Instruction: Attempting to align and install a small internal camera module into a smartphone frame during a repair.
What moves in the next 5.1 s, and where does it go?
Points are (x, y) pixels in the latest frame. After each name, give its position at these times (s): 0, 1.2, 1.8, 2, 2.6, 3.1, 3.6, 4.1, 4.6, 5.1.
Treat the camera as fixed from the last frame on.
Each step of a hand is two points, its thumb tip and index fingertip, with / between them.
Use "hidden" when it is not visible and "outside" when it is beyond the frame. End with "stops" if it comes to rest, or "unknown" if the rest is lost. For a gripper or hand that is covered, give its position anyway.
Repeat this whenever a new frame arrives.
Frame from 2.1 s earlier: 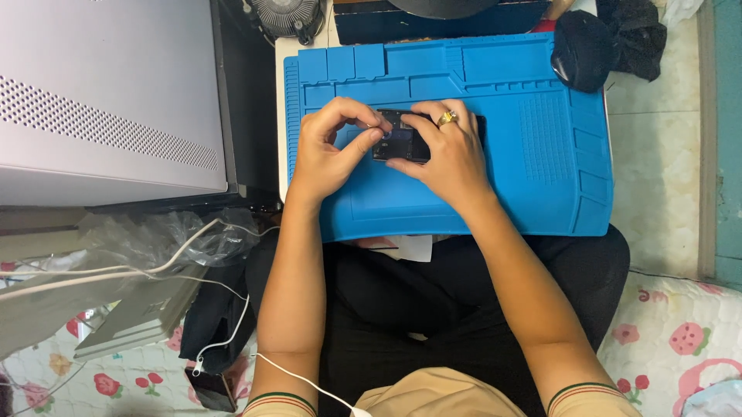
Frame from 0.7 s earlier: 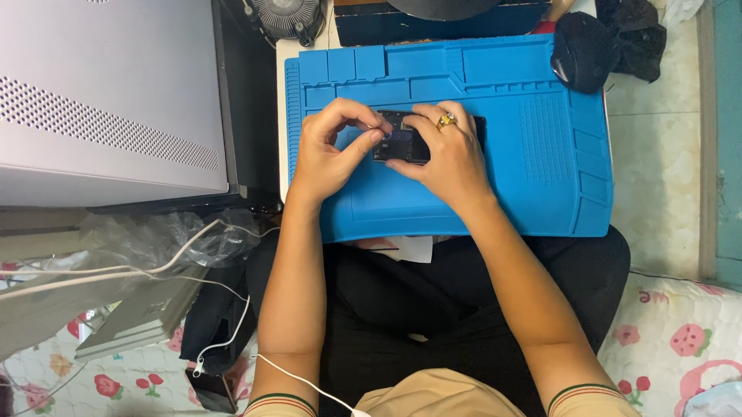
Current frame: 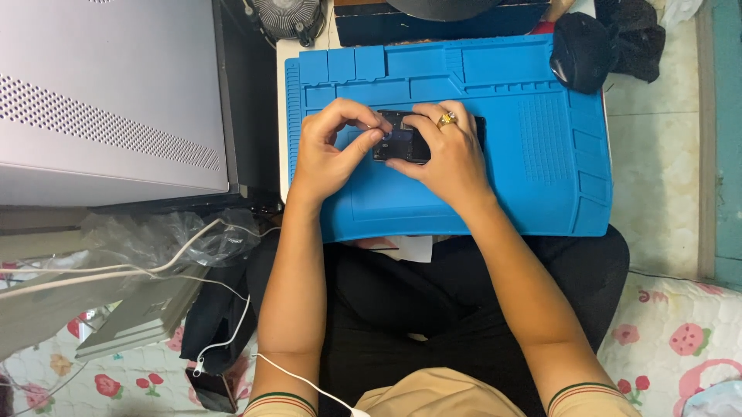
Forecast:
small metal precision screwdriver: hidden (351, 112) (350, 112) (352, 112) (351, 112) (352, 113) (352, 114) (339, 120) (406, 244) (313, 90)
left hand: (384, 129)/(379, 123) (352, 96)/(350, 92) (351, 95)/(350, 91) (351, 96)/(349, 92) (352, 97)/(350, 92) (351, 97)/(349, 92) (351, 96)/(349, 91) (335, 126)/(343, 114) (422, 269)/(445, 242) (332, 87)/(358, 106)

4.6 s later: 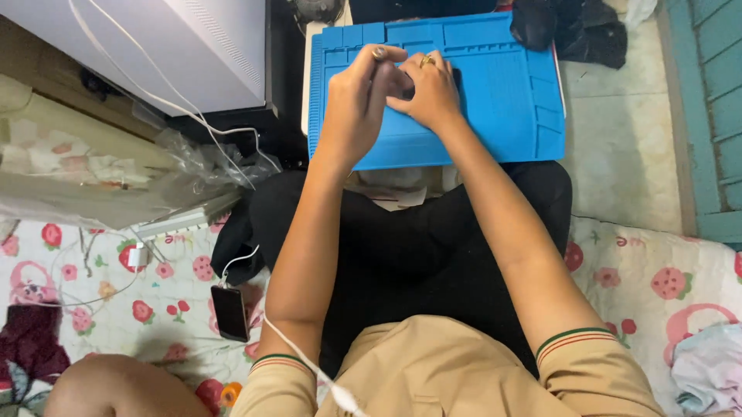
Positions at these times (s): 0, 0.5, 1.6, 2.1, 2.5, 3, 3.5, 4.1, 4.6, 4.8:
small metal precision screwdriver: (379, 56) (335, 9) (360, 42) (364, 44) (365, 45) (370, 61) hidden hidden hidden hidden
left hand: (388, 70)/(404, 63) (346, 4)/(362, 26) (370, 56)/(358, 26) (374, 58)/(367, 24) (374, 59)/(369, 23) (364, 53)/(360, 52) (375, 53)/(376, 18) stops

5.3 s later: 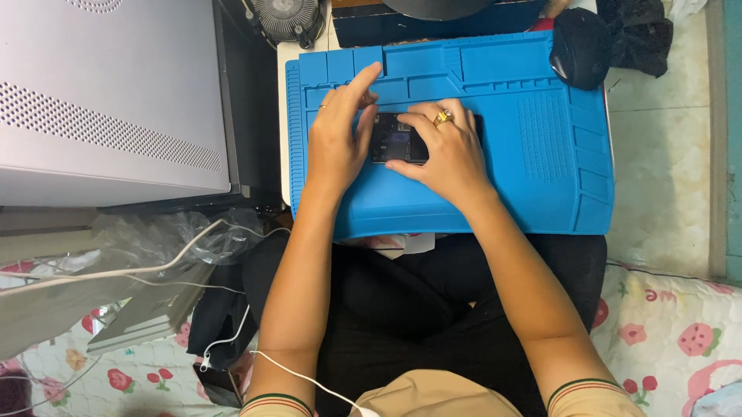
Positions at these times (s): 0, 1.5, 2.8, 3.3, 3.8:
left hand: (367, 107)/(375, 70) (368, 111)/(365, 63) (310, 96)/(311, 101) (356, 104)/(345, 104) (357, 106)/(351, 99)

